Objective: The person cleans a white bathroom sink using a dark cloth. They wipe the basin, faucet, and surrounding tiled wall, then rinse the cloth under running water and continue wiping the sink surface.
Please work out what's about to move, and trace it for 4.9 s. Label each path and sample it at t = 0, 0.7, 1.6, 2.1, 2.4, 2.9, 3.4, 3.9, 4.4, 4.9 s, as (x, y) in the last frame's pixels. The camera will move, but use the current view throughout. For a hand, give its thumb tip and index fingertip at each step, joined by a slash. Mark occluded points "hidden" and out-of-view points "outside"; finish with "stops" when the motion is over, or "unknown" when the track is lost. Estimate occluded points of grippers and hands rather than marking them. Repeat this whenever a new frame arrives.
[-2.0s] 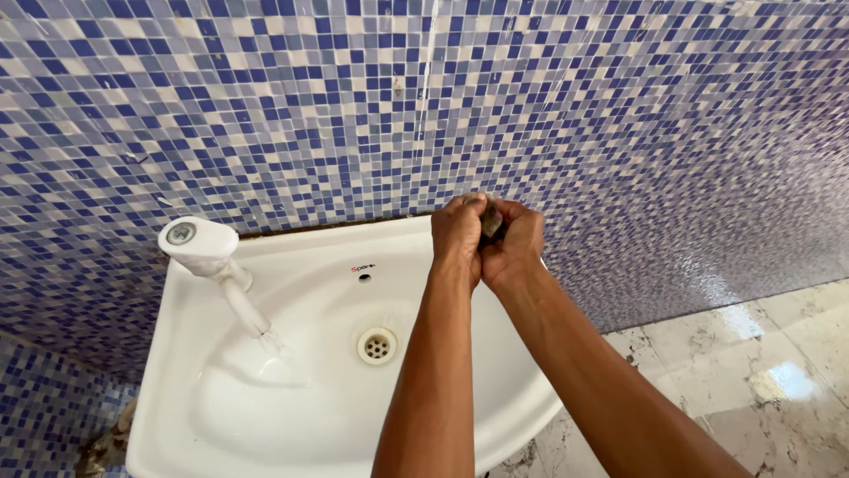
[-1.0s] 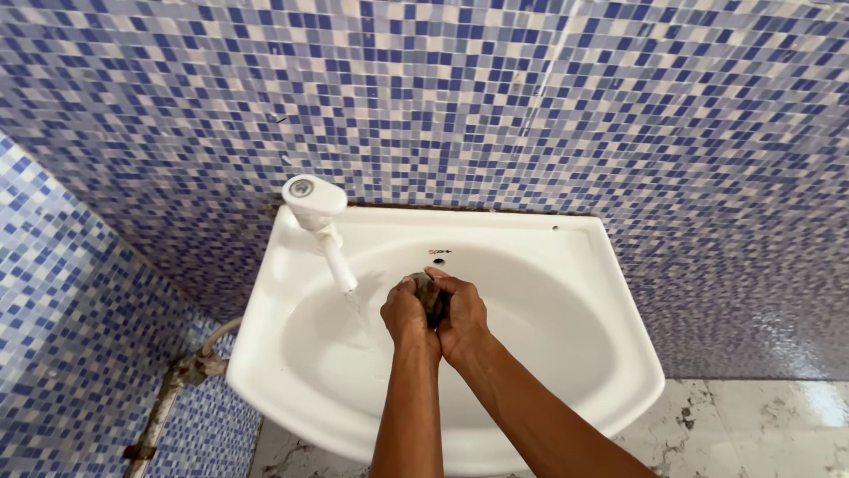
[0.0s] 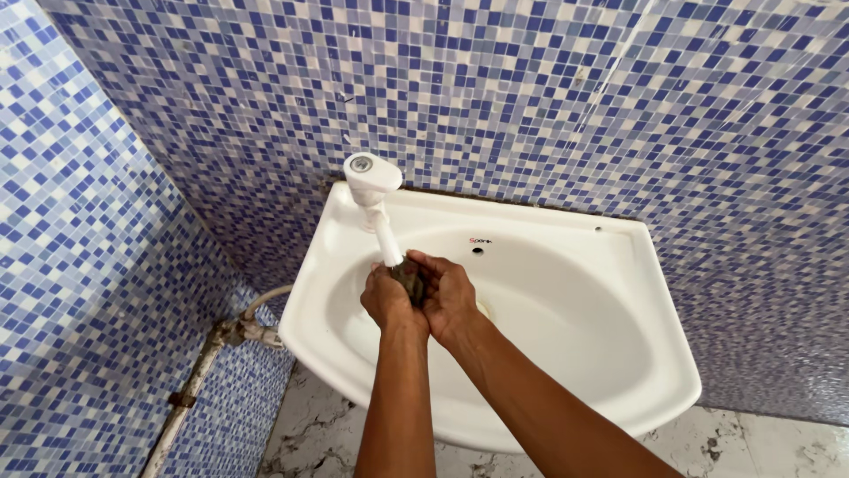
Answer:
dark grey-green cloth: (409, 280) (410, 284) (412, 286) (413, 285) (404, 290) (482, 350) (415, 316) (398, 300) (393, 291) (394, 291)
left hand: (376, 269)/(396, 262) (373, 263)/(394, 266) (393, 266)/(399, 268) (413, 287)/(414, 278) (425, 317)/(424, 313) (477, 353)/(475, 347) (408, 296)/(403, 292) (378, 269)/(392, 274) (355, 264)/(371, 271) (354, 263)/(373, 271)
right hand: (428, 259)/(409, 256) (423, 264)/(405, 258) (447, 280)/(435, 272) (455, 325)/(472, 296) (464, 355)/(483, 304) (506, 339)/(497, 308) (442, 292)/(436, 286) (404, 273)/(396, 268) (432, 258)/(409, 263) (437, 245)/(421, 248)

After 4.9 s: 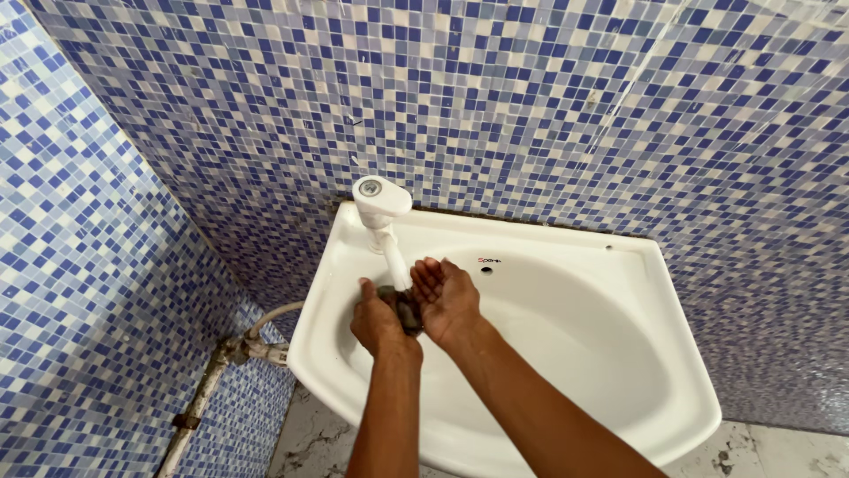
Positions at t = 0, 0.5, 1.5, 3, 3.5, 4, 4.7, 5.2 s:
dark grey-green cloth: (403, 309) (405, 305) (436, 303) (616, 272) (593, 251) (567, 251) (598, 266) (620, 292)
left hand: (363, 282)/(381, 289) (362, 277)/(382, 279) (407, 283)/(420, 288) (620, 296)/(632, 288) (584, 262)/(590, 255) (565, 271)/(567, 255) (633, 289)/(651, 256) (658, 336)/(667, 291)
right hand: (445, 261)/(430, 265) (430, 267)/(410, 275) (462, 275)/(445, 281) (643, 247)/(628, 244) (640, 259)/(642, 239) (638, 289)/(640, 248) (679, 251)/(670, 253) (662, 243)/(651, 254)

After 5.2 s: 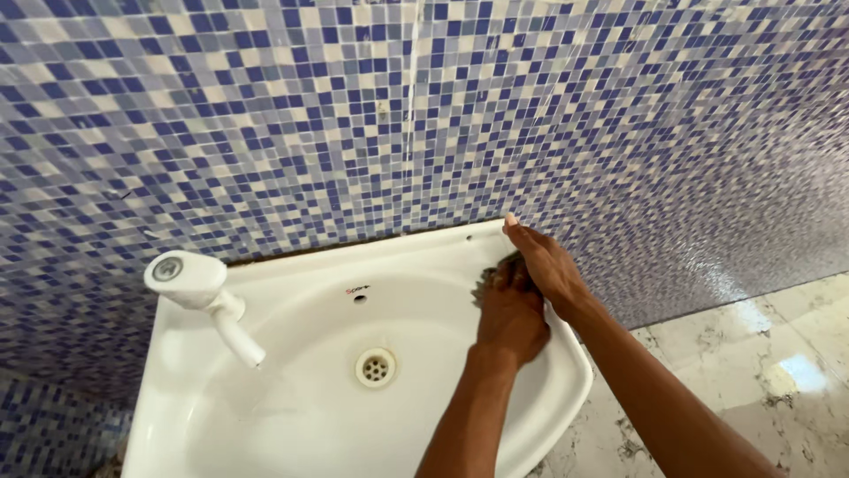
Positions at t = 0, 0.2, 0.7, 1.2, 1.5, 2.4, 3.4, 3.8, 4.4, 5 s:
dark grey-green cloth: (496, 278) (513, 301) (549, 344) (544, 333) (539, 320) (538, 366) (422, 433) (322, 375) (300, 378) (322, 368)
left hand: (538, 309)/(534, 263) (553, 332)/(551, 285) (558, 395)/(582, 367) (536, 369)/(567, 328) (545, 365)/(563, 335) (523, 399)/(544, 361) (429, 413)/(430, 412) (285, 352)/(300, 359) (250, 359)/(290, 351) (285, 343)/(328, 340)
right hand: (511, 225)/(511, 233) (507, 234)/(506, 245) (506, 254)/(506, 267) (523, 259)/(497, 272) (523, 253)/(496, 270) (518, 270)/(499, 270) (506, 288)/(498, 267) (504, 291)/(499, 271) stops

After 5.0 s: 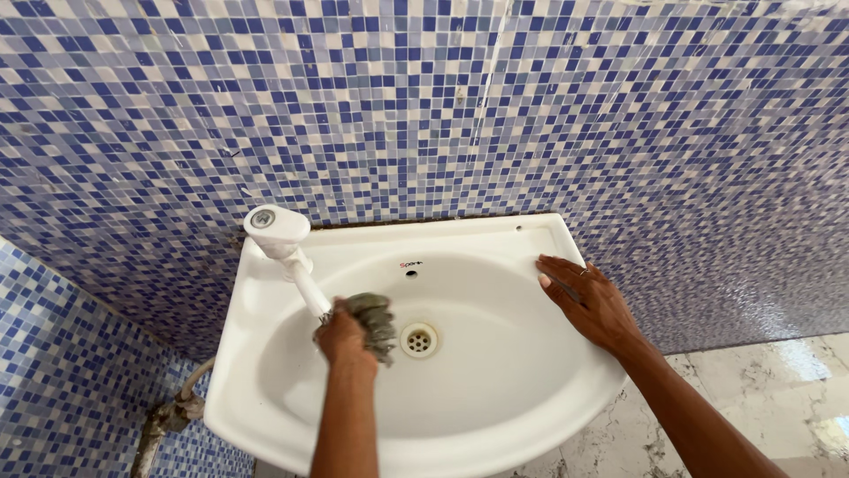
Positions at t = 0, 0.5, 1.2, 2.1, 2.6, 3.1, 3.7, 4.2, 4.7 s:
dark grey-green cloth: (370, 325) (518, 299) (534, 373) (407, 380) (331, 378) (351, 331) (351, 330) (361, 329) (361, 327)
left hand: (340, 299)/(378, 301) (487, 249)/(519, 275) (519, 314)/(537, 350) (393, 322)/(420, 353) (306, 328)/(345, 356) (308, 298)/(336, 308) (307, 305)/(330, 304) (328, 302)/(358, 305) (342, 306)/(365, 304)

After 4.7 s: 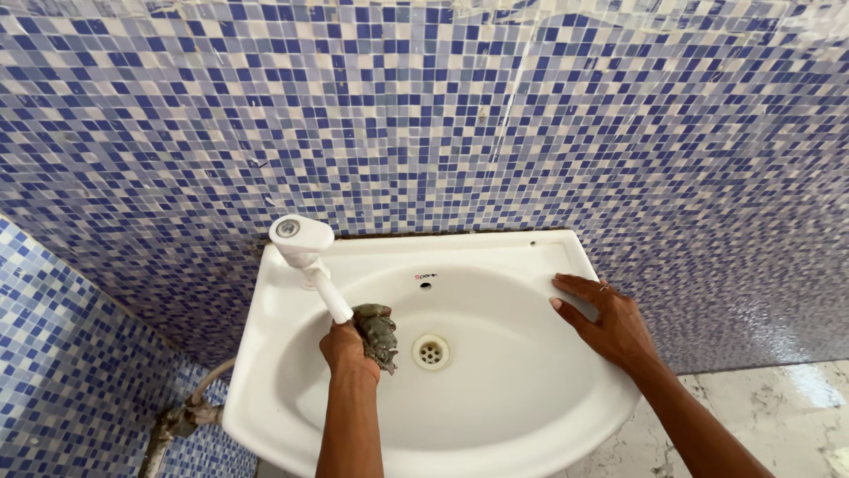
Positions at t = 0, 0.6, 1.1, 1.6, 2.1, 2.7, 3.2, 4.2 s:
dark grey-green cloth: (375, 335) (439, 292) (526, 261) (468, 255) (426, 246) (521, 242) (557, 267) (600, 348)
left hand: (357, 313)/(380, 312) (404, 258)/(447, 272) (542, 283)/(556, 259) (461, 274)/(463, 258) (445, 262)/(437, 257) (528, 267)/(531, 249) (575, 309)/(581, 271) (607, 405)/(615, 402)
right hand: (555, 303)/(560, 284) (541, 323)/(552, 274) (538, 333)/(561, 277) (537, 329)/(560, 271) (532, 339)/(561, 268) (558, 327)/(573, 254) (590, 307)/(587, 247) (596, 285)/(574, 267)

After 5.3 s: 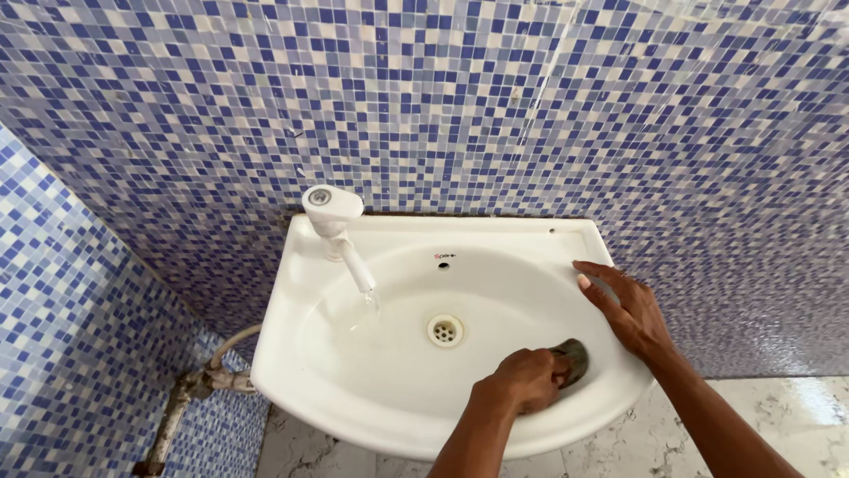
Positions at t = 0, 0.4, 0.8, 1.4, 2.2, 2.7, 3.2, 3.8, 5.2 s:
dark grey-green cloth: (569, 361) (465, 349) (371, 327) (386, 311) (347, 357) (569, 355) (540, 382) (583, 358) (303, 272)
left hand: (558, 392)/(564, 382) (457, 369)/(459, 364) (385, 339)/(383, 333) (369, 287)/(377, 293) (372, 370)/(372, 369) (560, 384)/(568, 379) (522, 396)/(545, 390) (570, 390)/(575, 391) (303, 300)/(304, 296)
right hand: (583, 280)/(579, 267) (575, 286)/(578, 273) (574, 288)/(580, 275) (571, 291)/(578, 276) (569, 297)/(578, 276) stops

